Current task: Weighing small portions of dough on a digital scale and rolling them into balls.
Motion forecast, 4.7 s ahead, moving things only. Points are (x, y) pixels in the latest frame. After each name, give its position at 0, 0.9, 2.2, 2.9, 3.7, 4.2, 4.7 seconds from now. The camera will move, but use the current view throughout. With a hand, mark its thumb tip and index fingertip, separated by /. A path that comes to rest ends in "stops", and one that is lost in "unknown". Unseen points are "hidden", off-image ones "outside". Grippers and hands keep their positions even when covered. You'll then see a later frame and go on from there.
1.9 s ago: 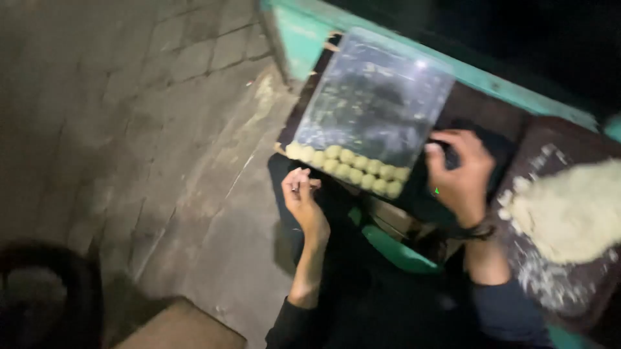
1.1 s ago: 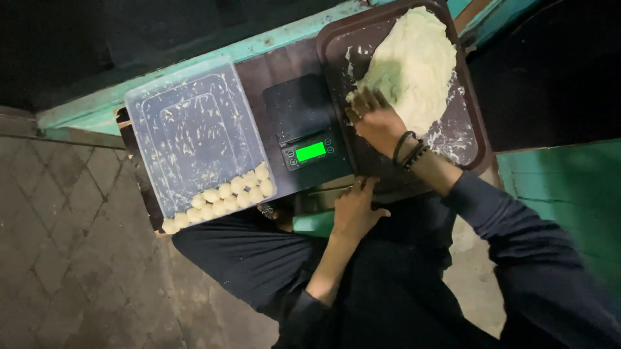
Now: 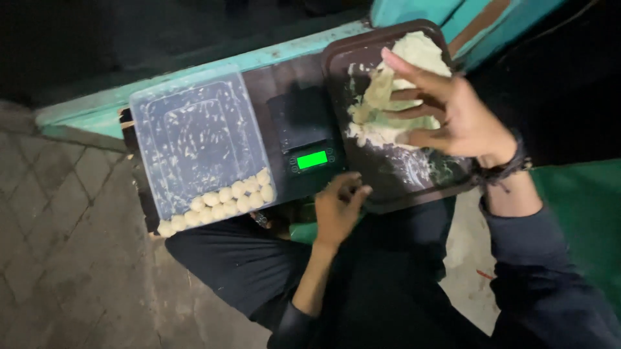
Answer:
small dough portion: hidden (285, 104) (293, 99) (291, 119) stops
left hand: (366, 192)/(356, 175) (284, 107)/(272, 100) (289, 102)/(288, 80) (225, 129)/(213, 111) (191, 209)/(187, 201) (199, 209)/(196, 201) (218, 202)/(218, 196)
right hand: (402, 148)/(386, 59) (309, 91)/(298, 55) (361, 71)/(359, 63) (486, 32)/(492, 35) (465, 87)/(461, 81) (400, 107)/(396, 89) (364, 125)/(359, 119)

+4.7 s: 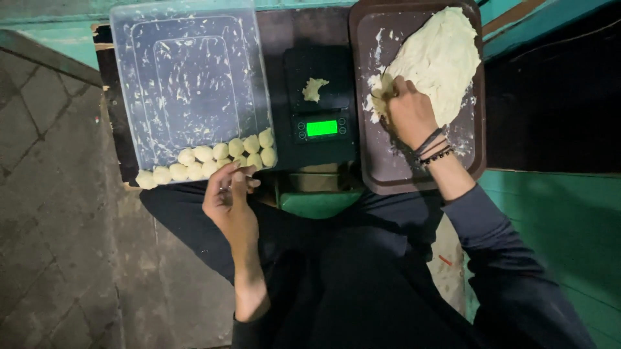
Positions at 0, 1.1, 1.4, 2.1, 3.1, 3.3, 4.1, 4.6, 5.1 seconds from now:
small scrap of dough: hidden (386, 96) (372, 99) (339, 107) (322, 73) (322, 72) hidden hidden hidden
left hand: (237, 171)/(237, 164) (405, 127)/(377, 88) (375, 110)/(371, 93) (353, 105)/(343, 90) (323, 82)/(328, 56) (326, 89)/(330, 55) (342, 65)/(348, 44) (275, 106)/(270, 95) (262, 164)/(261, 158)
right hand: (397, 109)/(393, 102) (413, 124)/(403, 81) (397, 128)/(381, 83) (375, 122)/(362, 100) (429, 108)/(432, 92) (430, 109)/(434, 94) (445, 111)/(448, 95) (437, 105)/(441, 110) (416, 101)/(413, 96)

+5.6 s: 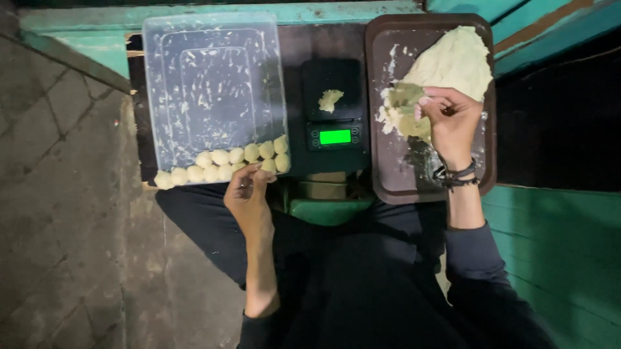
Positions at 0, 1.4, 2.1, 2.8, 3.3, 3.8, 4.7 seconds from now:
left hand: (262, 168)/(259, 165) (326, 165)/(314, 152) (403, 146)/(397, 127) (395, 127)/(407, 129) (359, 98)/(364, 96) (336, 91)/(335, 78) (329, 87)/(331, 64)
right hand: (421, 99)/(423, 92) (431, 115)/(418, 106) (487, 132)/(429, 100) (511, 161)/(447, 102) (515, 147)/(449, 102) (509, 139)/(442, 113) (503, 140)/(437, 118)

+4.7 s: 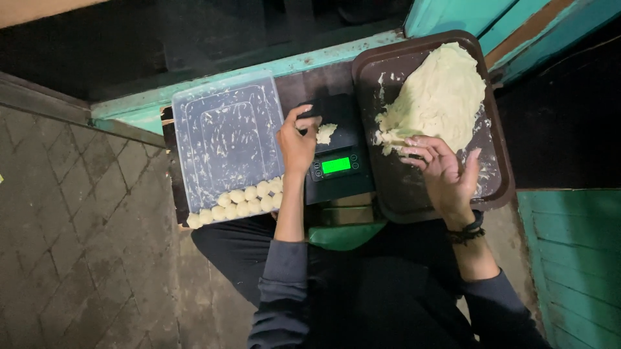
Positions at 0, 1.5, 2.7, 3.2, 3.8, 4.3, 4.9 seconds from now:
left hand: (315, 127)/(313, 108) (324, 126)/(308, 116) (309, 119)/(312, 113) (309, 119)/(311, 112) (321, 124)/(306, 110) (320, 122)/(305, 111) (302, 119)/(297, 95)

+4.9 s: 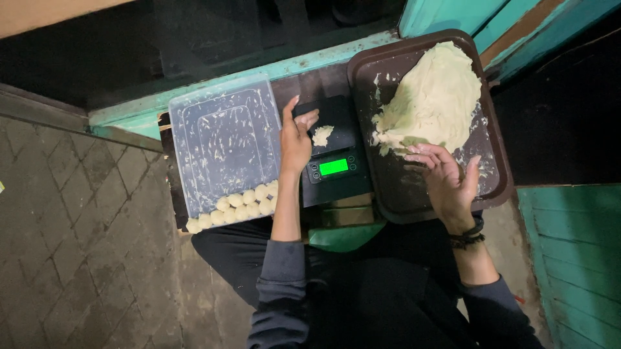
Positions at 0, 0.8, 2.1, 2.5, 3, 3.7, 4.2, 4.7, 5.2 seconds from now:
left hand: (302, 122)/(296, 98) (301, 123)/(297, 102) (316, 127)/(316, 114) (319, 131)/(317, 113) (321, 133)/(317, 111) (266, 164)/(270, 158) (277, 177)/(283, 175) (291, 181)/(287, 185) (288, 182)/(294, 182)
right hand: (482, 157)/(419, 143) (486, 159)/(421, 144) (487, 159)/(422, 144) (485, 159)/(420, 144) (487, 158)/(423, 143) (400, 148)/(398, 150) (350, 130)/(350, 130) (369, 146)/(366, 150) (376, 166)/(373, 155)

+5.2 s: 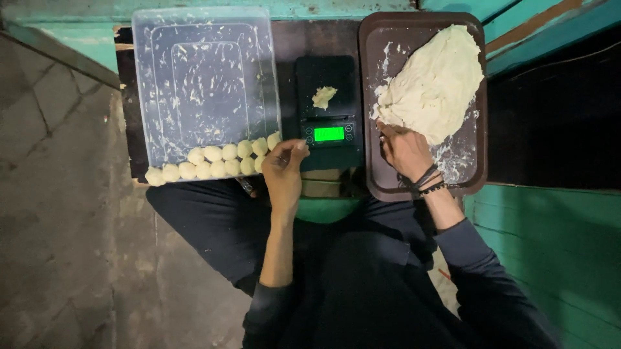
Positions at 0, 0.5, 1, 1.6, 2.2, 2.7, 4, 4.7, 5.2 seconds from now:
small dough portion: (324, 97) (324, 97) (324, 97) (324, 97) (324, 97) (318, 96) (314, 133) (315, 146) hidden
left hand: (302, 143)/(306, 144) (306, 145)/(310, 144) (307, 143)/(309, 144) (290, 143)/(297, 143) (291, 146)/(296, 143) (297, 150)/(300, 148) (270, 113)/(311, 98) (276, 125)/(308, 105) (253, 139)/(308, 91)
right hand: (383, 141)/(380, 129) (382, 141)/(380, 131) (379, 121)/(383, 121) (334, 93)/(327, 90) (334, 86)/(334, 78) (319, 101)/(317, 98) (320, 176)/(307, 108) (355, 168)/(364, 96) (316, 218)/(305, 150)

